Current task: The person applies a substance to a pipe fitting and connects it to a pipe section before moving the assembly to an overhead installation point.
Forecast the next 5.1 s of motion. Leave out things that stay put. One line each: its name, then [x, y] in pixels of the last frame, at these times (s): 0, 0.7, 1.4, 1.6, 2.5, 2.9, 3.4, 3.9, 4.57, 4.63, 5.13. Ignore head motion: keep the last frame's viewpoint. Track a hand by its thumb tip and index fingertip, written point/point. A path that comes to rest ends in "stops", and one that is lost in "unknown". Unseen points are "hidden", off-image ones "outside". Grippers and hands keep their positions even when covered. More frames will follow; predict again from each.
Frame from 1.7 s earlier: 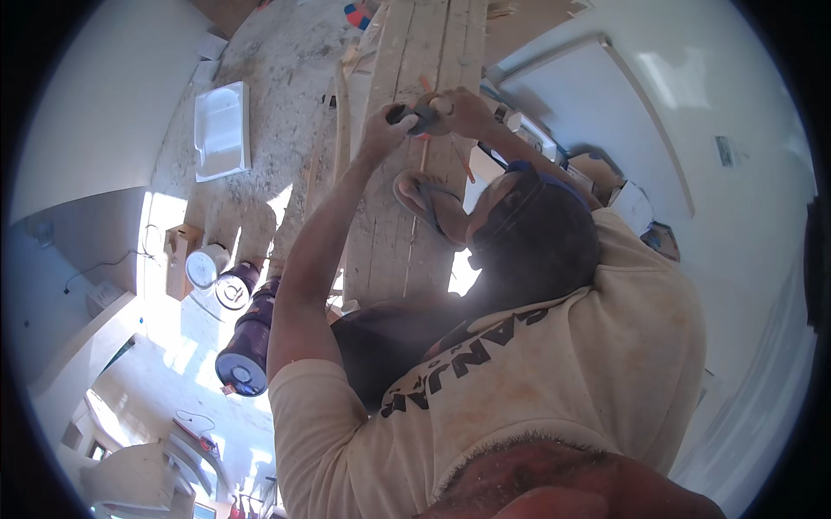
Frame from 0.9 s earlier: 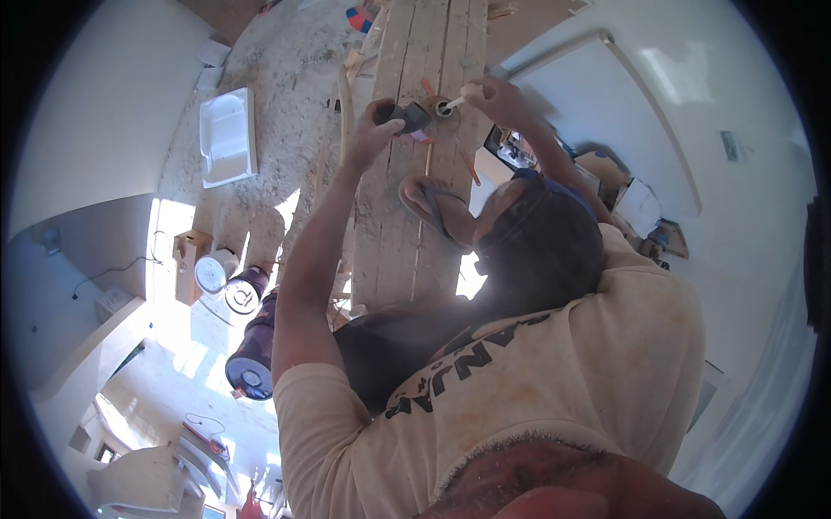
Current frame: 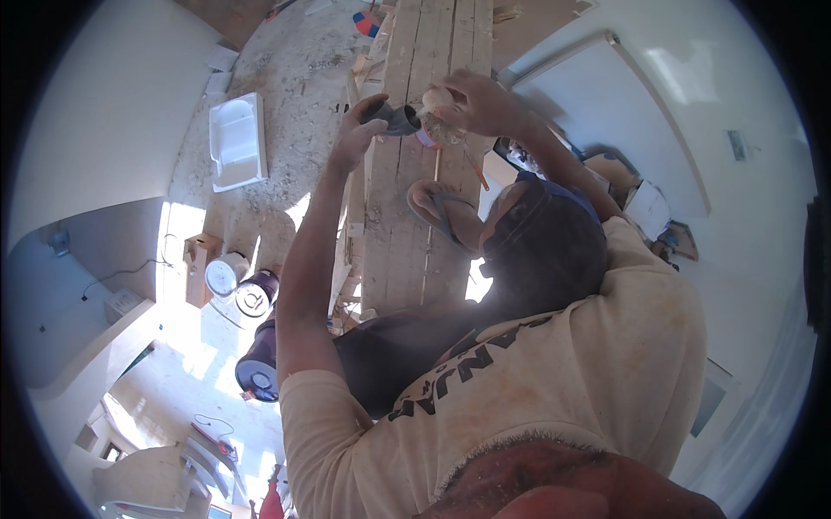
glue can cap with applicator brush: [435, 101] [435, 106] [438, 101] [460, 86] [454, 114] [459, 111] [451, 95] [439, 102] [426, 92] [422, 94] [425, 102]
left hand: [384, 123]/[386, 97] [385, 127]/[391, 94] [387, 121]/[389, 95] [384, 116]/[380, 92] [392, 121]/[382, 96] [395, 121]/[391, 93] [390, 118]/[385, 88] [395, 116]/[392, 85] [368, 96]/[385, 101] stops
right hand: [442, 113]/[436, 88] [442, 108]/[440, 93] [443, 99]/[447, 91] [465, 88]/[475, 74] [450, 124]/[450, 105] [454, 117]/[457, 100] [457, 101]/[460, 84] [443, 96]/[439, 97] [440, 111]/[432, 78] [438, 114]/[427, 81] [434, 111]/[426, 86]

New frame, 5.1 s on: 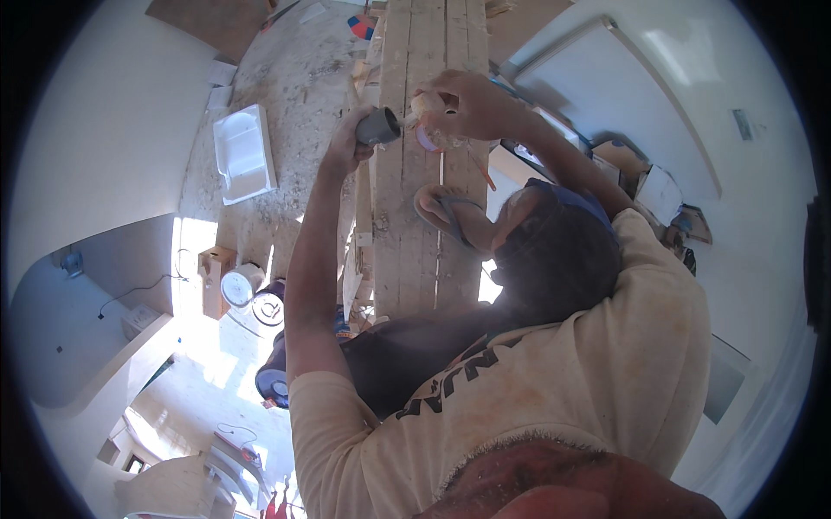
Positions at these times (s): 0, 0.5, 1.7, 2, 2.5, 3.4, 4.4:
glue can cap with applicator brush: [422, 108] [464, 105] [465, 93] [424, 101] [419, 101] [419, 109] [450, 116]
left hand: [366, 107]/[376, 118] [370, 110]/[379, 123] [376, 109]/[389, 127] [378, 109]/[392, 125] [377, 111]/[385, 126] [371, 106]/[379, 117] [370, 111]/[379, 121]
right hand: [432, 117]/[422, 91] [462, 113]/[466, 91] [471, 101]/[472, 82] [440, 117]/[429, 88] [432, 119]/[421, 91] [425, 118]/[418, 89] [451, 127]/[448, 106]

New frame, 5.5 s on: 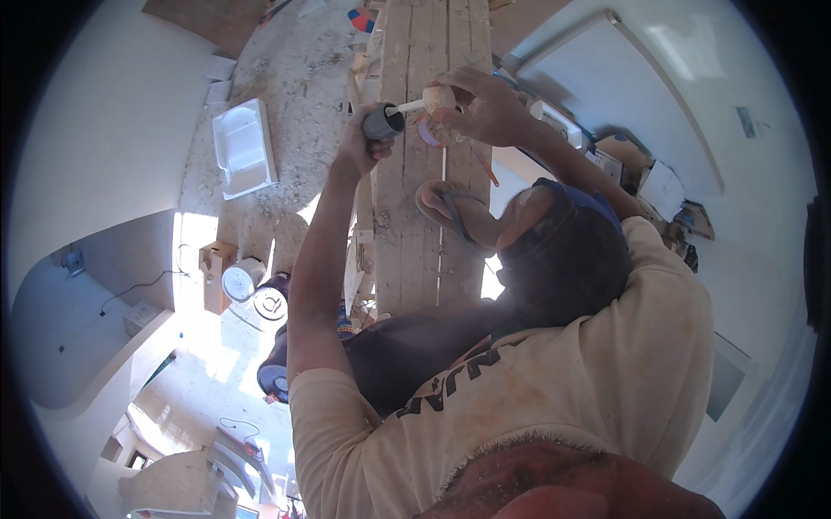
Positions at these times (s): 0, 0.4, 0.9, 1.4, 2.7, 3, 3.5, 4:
gray PVC elbow fitting: [382, 123] [380, 125] [381, 124] [375, 123] [364, 113] [353, 109] [344, 106] [328, 115]
glue can cap with applicator brush: [430, 100] [419, 112] [421, 100] [424, 106] [421, 92] [427, 77] [418, 85] [457, 79]
left hand: [375, 105]/[385, 116] [371, 104]/[382, 117] [370, 103]/[381, 114] [364, 102]/[376, 109] [359, 116]/[357, 88] [345, 111]/[342, 86] [329, 107]/[329, 82] [315, 115]/[316, 91]
right hand: [441, 115]/[433, 85] [433, 125]/[419, 98] [419, 116]/[420, 84] [424, 93]/[426, 101] [431, 76]/[428, 89] [435, 65]/[432, 73] [428, 75]/[424, 79] [461, 86]/[467, 67]

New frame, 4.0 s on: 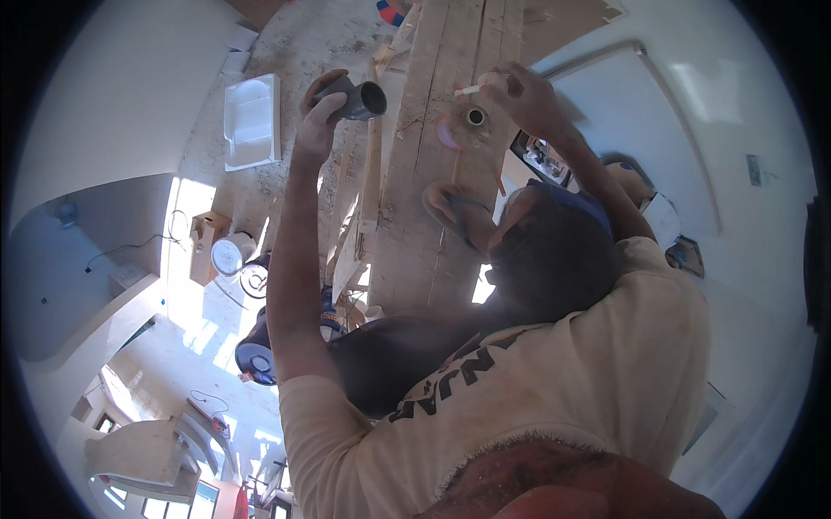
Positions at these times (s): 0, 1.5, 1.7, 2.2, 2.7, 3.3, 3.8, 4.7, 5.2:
gray PVC elbow fitting: [353, 99] [331, 287] [338, 296] [309, 274] [283, 237] [256, 200] [272, 107] [281, 80] [256, 112]
glue can cap with applicator brush: [484, 84] hidden hidden hidden hidden hidden hidden [470, 114] [470, 114]
white PVC pipe section: hidden [395, 399] [395, 399] [392, 388] [344, 372] [261, 437] [190, 377] [202, 271] [221, 188]
left hand: [340, 95]/[345, 72] [332, 290]/[317, 277] [340, 299]/[318, 287] [389, 342]/[362, 345] [365, 366]/[346, 365] [232, 413]/[227, 399] [88, 470]/[82, 451] [182, 247]/[197, 226] [204, 161]/[235, 121]
right hand: [487, 92]/[495, 74] [309, 293]/[293, 270] [326, 310]/[308, 291] [298, 286]/[288, 263] [256, 238]/[260, 215] [231, 185]/[244, 176] [261, 76]/[276, 77] [254, 59]/[279, 47] [209, 111]/[246, 87]

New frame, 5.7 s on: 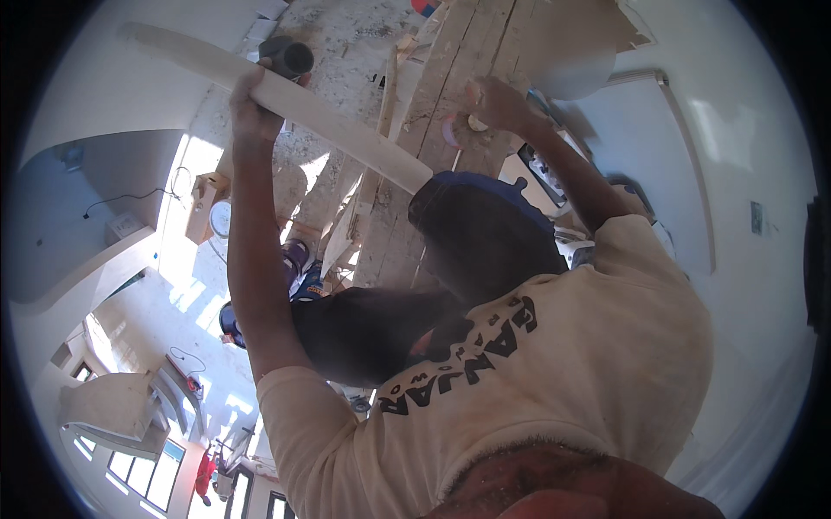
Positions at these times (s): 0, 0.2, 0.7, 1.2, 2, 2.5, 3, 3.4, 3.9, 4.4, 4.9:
gray PVC elbow fitting: [286, 57] [279, 55] [274, 67] [284, 66] [270, 67] [268, 71] [260, 71] [258, 62] [253, 58] [260, 42] [292, 46]
glue can cap with applicator brush: [478, 122] [472, 119] [480, 117] [492, 97] [468, 111] [464, 115] [507, 115] [479, 122] stops
white PVC pipe section: [292, 100] [289, 87] [284, 90] [288, 89] [278, 89] [275, 91] [267, 92] [264, 89] [259, 88] [265, 79] [291, 72]
left hand: [256, 68]/[270, 59] [259, 61]/[267, 59] [263, 71]/[268, 65] [272, 69]/[276, 64] [259, 71]/[263, 66] [255, 71]/[259, 69] [244, 75]/[248, 71] [245, 70]/[249, 61] [240, 68]/[248, 57] [238, 53]/[250, 47] [280, 46]/[280, 42]
right hand: [462, 105]/[474, 80] [465, 123]/[476, 104] [475, 119]/[482, 108] [499, 95]/[503, 90] [475, 111]/[482, 99] [469, 126]/[481, 101] [506, 118]/[517, 101] [475, 129]/[481, 111] [469, 126]/[475, 107] [351, 123]/[353, 95] [358, 109]/[360, 65]

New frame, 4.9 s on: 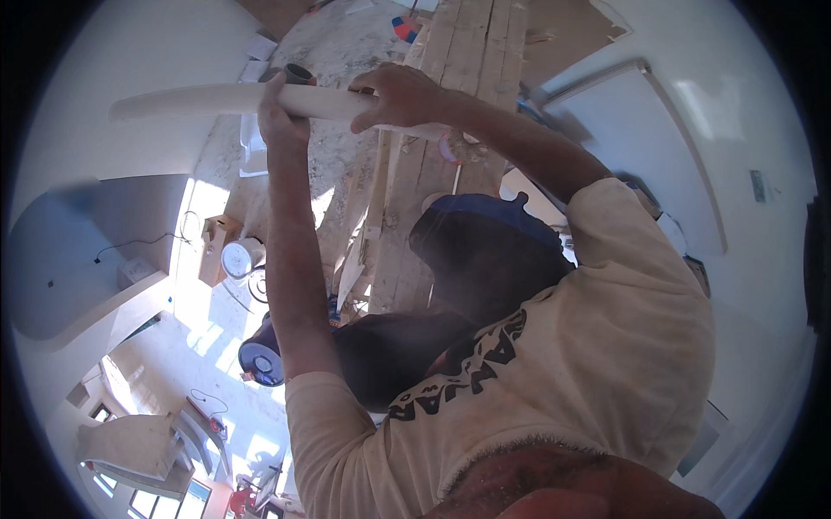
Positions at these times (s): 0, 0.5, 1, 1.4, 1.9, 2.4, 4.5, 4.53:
gray PVC elbow fitting: [291, 75] [288, 75] [298, 79] [297, 75] [284, 77] [276, 72] [270, 69] [270, 69]
glue can cap with applicator brush: [473, 134] [473, 134] [497, 116] [466, 109] [479, 104] [471, 99] [497, 110] [493, 107]
white PVC pipe section: [292, 100] [283, 98] [280, 101] [283, 98] [279, 102] [270, 102] [263, 103] [262, 103]
left hand: [279, 75]/[279, 72] [287, 76]/[280, 75] [289, 80]/[280, 79] [290, 79]/[282, 76] [281, 81]/[272, 80] [274, 81]/[265, 76] [263, 86]/[257, 75] [263, 86]/[257, 75]
right hand: [359, 130]/[357, 89] [468, 145]/[478, 119] [500, 116]/[514, 107] [474, 107]/[475, 104] [485, 102]/[488, 97] [486, 90]/[482, 99] [498, 108]/[503, 100] [497, 104]/[500, 98]

